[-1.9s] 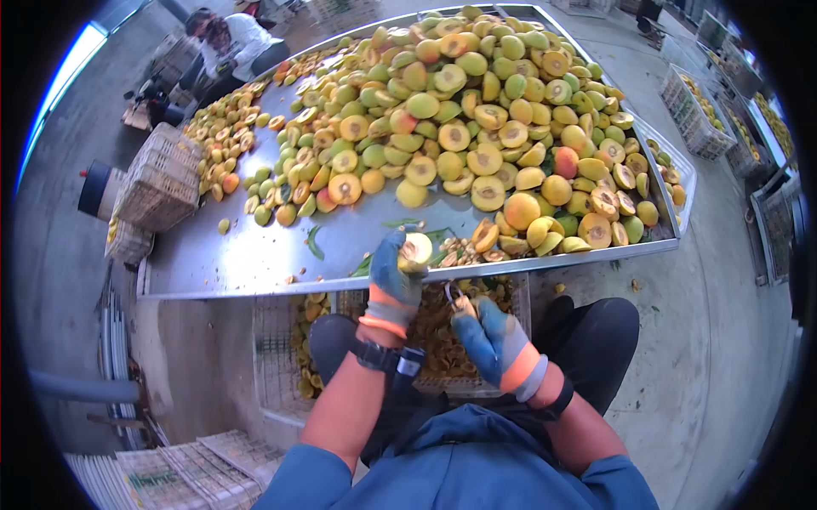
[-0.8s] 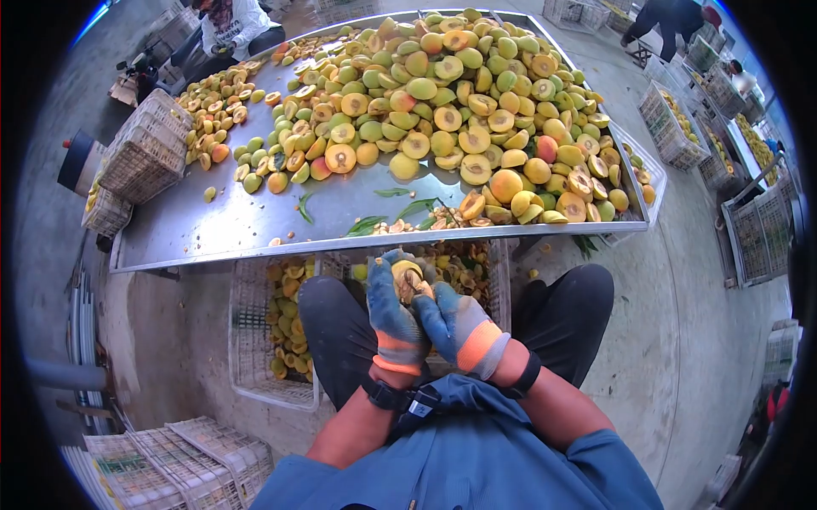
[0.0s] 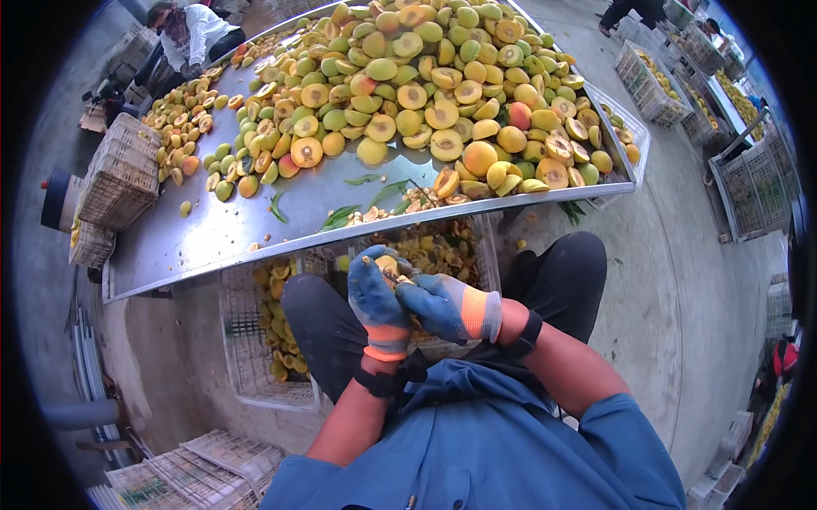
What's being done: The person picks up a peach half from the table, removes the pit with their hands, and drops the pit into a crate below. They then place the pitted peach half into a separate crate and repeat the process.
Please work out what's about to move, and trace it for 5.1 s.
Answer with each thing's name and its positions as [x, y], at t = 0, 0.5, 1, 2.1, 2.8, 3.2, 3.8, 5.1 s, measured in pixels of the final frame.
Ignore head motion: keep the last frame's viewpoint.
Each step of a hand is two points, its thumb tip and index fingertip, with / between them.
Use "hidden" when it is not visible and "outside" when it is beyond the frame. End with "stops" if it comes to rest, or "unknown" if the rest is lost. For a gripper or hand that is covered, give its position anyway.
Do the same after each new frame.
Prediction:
pitting knife with wooden handle: [402, 280] [405, 285] [405, 306] [439, 290] [393, 245] [395, 269] [402, 281] [440, 248]
yellow peach half: [387, 269] [390, 275] [402, 288] hidden hidden hidden hidden hidden
yellow peach half: [380, 127] [380, 127] [380, 127] [382, 128] [372, 238] [377, 259] [393, 267] hidden
pale yellow peach half: [371, 150] [371, 150] [371, 150] [371, 150] [371, 150] [371, 150] [371, 150] [383, 186]
left hand: [359, 259]/[381, 251] [367, 270]/[384, 259] [369, 265]/[404, 274] [389, 128]/[364, 116] [347, 231]/[364, 212] [355, 251]/[376, 237] [357, 251]/[389, 249] [377, 174]/[384, 165]
right hand: [404, 304]/[401, 305] [409, 314]/[400, 306] [405, 313]/[411, 332] [438, 297]/[447, 296] [392, 259]/[400, 258] [393, 285]/[405, 279] [399, 301]/[399, 304] [441, 264]/[441, 268]

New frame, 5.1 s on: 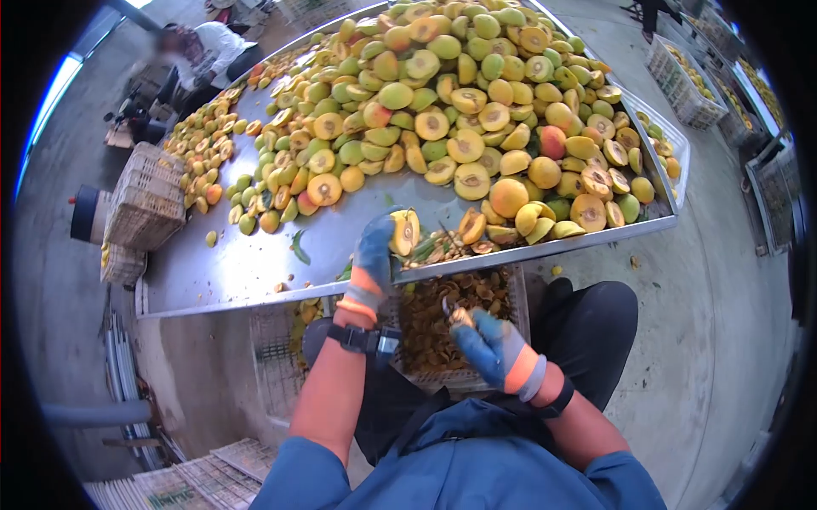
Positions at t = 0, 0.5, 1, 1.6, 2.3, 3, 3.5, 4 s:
pitting knife with wooden handle: [458, 315] [421, 334] [412, 377] [424, 353] [426, 360] [423, 375] [426, 379] [402, 402]
pale yellow peach half: [403, 232] [396, 338] [404, 339] [405, 347] [411, 357] [418, 361] [430, 361] [312, 368]
left hand: [393, 226]/[401, 213] [374, 324]/[393, 300] [387, 334]/[392, 311] [391, 332]/[402, 327] [389, 336]/[407, 330] [388, 337]/[420, 335] [401, 334]/[433, 338] [310, 354]/[294, 345]
right hand: [458, 334]/[459, 335] [413, 358]/[424, 338] [410, 396]/[413, 368] [422, 370]/[435, 360] [422, 385]/[422, 373] [418, 387]/[424, 399] [422, 381]/[435, 403] [410, 410]/[419, 429]

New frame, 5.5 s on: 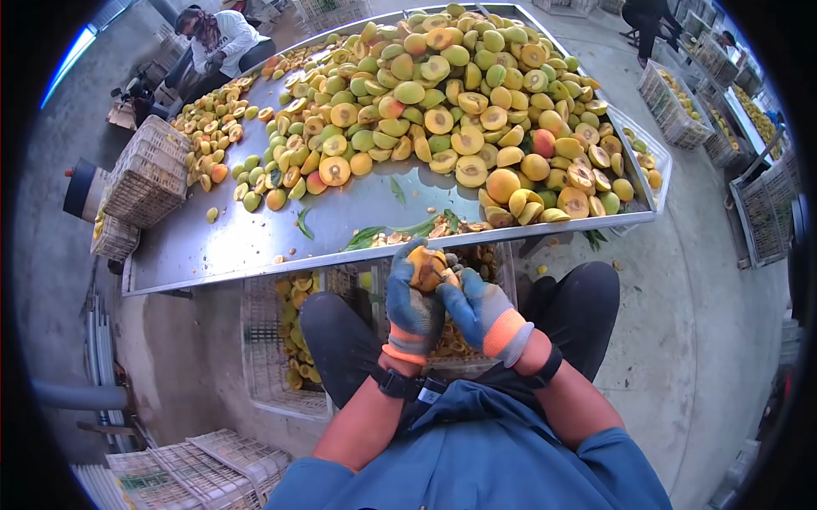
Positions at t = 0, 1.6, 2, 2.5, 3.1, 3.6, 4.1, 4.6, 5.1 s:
pitting knife with wooden handle: [448, 277] [443, 329] [457, 313] [489, 297] [438, 286] [430, 309] [428, 325] [433, 342] [433, 339]
orange peach half: [426, 268] [314, 307] hidden hidden hidden hidden hidden hidden hidden
large orange-yellow peach half: [503, 185] [503, 185] [503, 185] [494, 187] [406, 279] [415, 300] [421, 310] [425, 311] [282, 325]
left hand: [408, 262]/[423, 241] [314, 300]/[310, 287] [416, 225]/[409, 209] [501, 203]/[493, 171] [379, 273]/[402, 249] [404, 293]/[414, 275] [397, 290]/[417, 290] [403, 284]/[427, 293] [283, 309]/[275, 304]
right hand: [446, 289]/[453, 286] [450, 323]/[452, 355] [457, 320]/[458, 339] [489, 306]/[485, 318] [440, 305]/[446, 297] [430, 323]/[438, 312] [431, 326]/[434, 355] [434, 321]/[436, 357] [438, 339]/[452, 353]

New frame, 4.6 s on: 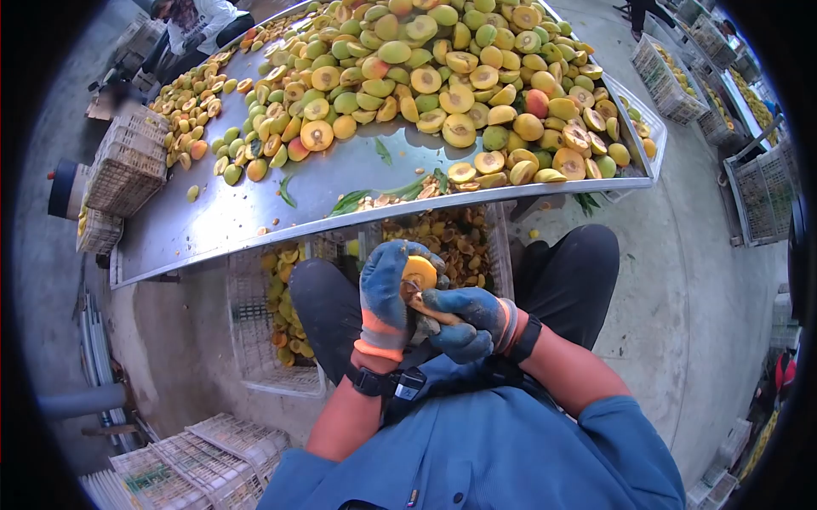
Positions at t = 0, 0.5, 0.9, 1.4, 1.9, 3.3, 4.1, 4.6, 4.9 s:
pitting knife with wooden handle: [428, 309] [427, 306] [463, 278] [470, 225] [424, 254] [449, 289] [459, 214] [421, 262] [426, 267]
large orange-yellow peach half: [417, 275] [266, 300] hidden hidden hidden hidden hidden hidden hidden
small yellow peach half: [461, 172] [461, 172] [461, 172] [415, 179] [407, 242] hidden hidden hidden hidden
yellow peach half: [489, 162] [489, 162] [489, 162] [489, 162] [489, 162] [489, 162] [418, 210] [399, 256] [404, 258]
left hand: [392, 247]/[419, 256] [267, 283]/[258, 278] [448, 167]/[431, 160] [419, 175]/[413, 160] [381, 222]/[408, 222] [429, 170]/[425, 166] [398, 191]/[418, 189] [382, 229]/[404, 234] [393, 231]/[407, 234]
right hand: [428, 287]/[431, 325] [432, 305]/[447, 320] [462, 288]/[471, 288] [470, 241]/[475, 244] [421, 273]/[430, 264] [446, 294]/[455, 287] [463, 229]/[469, 228] [420, 278]/[432, 270] [420, 274]/[415, 284]

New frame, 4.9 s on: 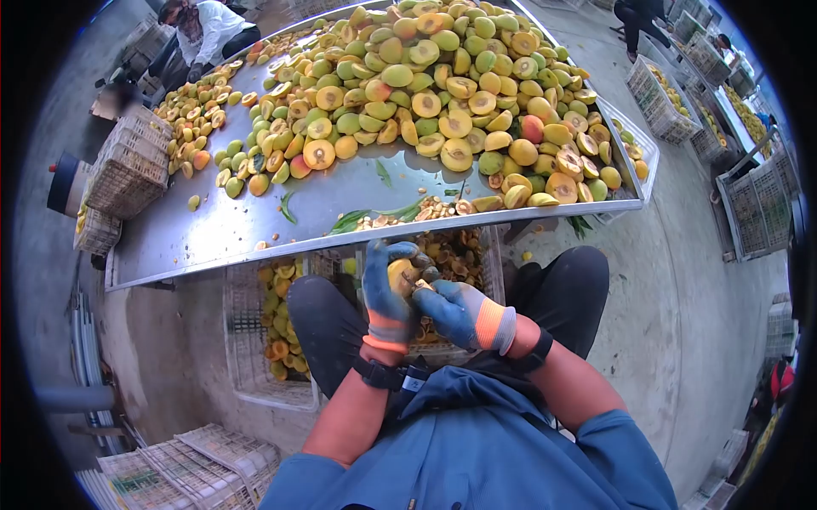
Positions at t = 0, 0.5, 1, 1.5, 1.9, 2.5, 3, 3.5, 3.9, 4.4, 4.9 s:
pitting knife with wooden handle: [423, 286] [415, 305] [423, 320] [472, 276] [492, 220] [439, 270] [433, 287] [425, 297] [422, 311] [420, 324] [461, 290]
large yellow peach half: [456, 154] [456, 154] [456, 154] [459, 154] [440, 175] [422, 258] [425, 267] [427, 280] [429, 292] [255, 293] hidden
left hand: [392, 251]/[406, 254] [380, 261]/[409, 274] [257, 290]/[252, 289] [465, 154]/[439, 145] [438, 173]/[445, 171] [395, 248]/[417, 234] [391, 248]/[423, 247] [397, 258]/[430, 261] [399, 268]/[431, 277] [264, 278]/[252, 273] [443, 149]/[415, 137]
right hand: [417, 292]/[412, 302] [418, 308]/[425, 336] [417, 328]/[433, 328] [470, 288]/[477, 287] [489, 230]/[489, 237] [437, 279]/[435, 279] [431, 298]/[424, 314] [424, 305]/[437, 330] [418, 311]/[434, 343] [417, 331]/[434, 330] [460, 298]/[469, 298]

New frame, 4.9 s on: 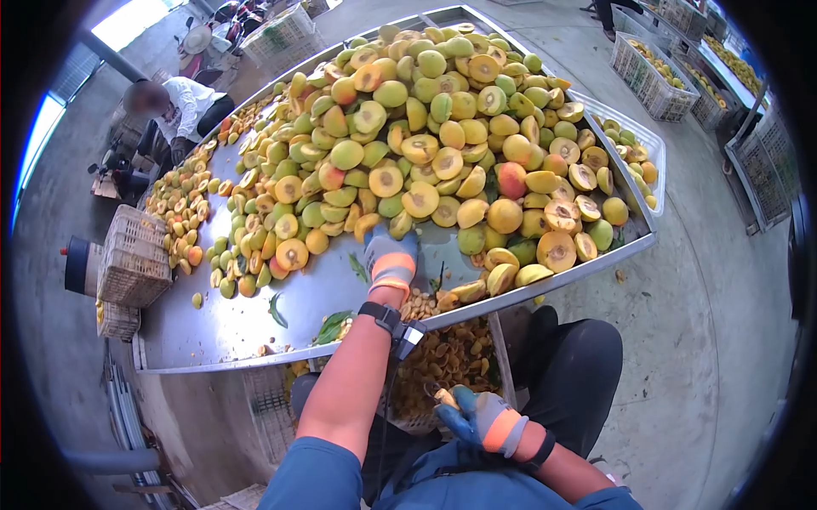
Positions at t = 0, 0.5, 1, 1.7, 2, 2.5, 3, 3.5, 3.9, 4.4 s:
pitting knife with wooden handle: [444, 398] [440, 344] [405, 401] [409, 416] [400, 429] [413, 452] [388, 444] [434, 392] [420, 356] [391, 393]
yellow peach half: [401, 224] [397, 293] [384, 396] [393, 410] [393, 410] [403, 424] hidden hidden hidden hidden
golden peach half: [368, 227] [368, 227] [368, 227] [368, 227] [368, 227] [368, 227] [368, 227] [372, 226] [355, 273] [370, 388]
left hand: [413, 229]/[382, 220] [416, 300]/[376, 291] [375, 396]/[378, 369] [364, 395]/[384, 389] [359, 390]/[389, 391] [377, 399]/[406, 409] [254, 405]/[254, 405] [368, 220]/[353, 221] [341, 270]/[359, 259] [365, 380]/[364, 364]
right hand: [441, 410]/[455, 401] [437, 363]/[435, 363] [402, 415]/[421, 399] [408, 433]/[418, 424] [397, 441]/[403, 445] [405, 438]/[415, 461] [388, 451]/[409, 457] [432, 400]/[444, 384] [418, 376]/[425, 368] [393, 406]/[405, 397]

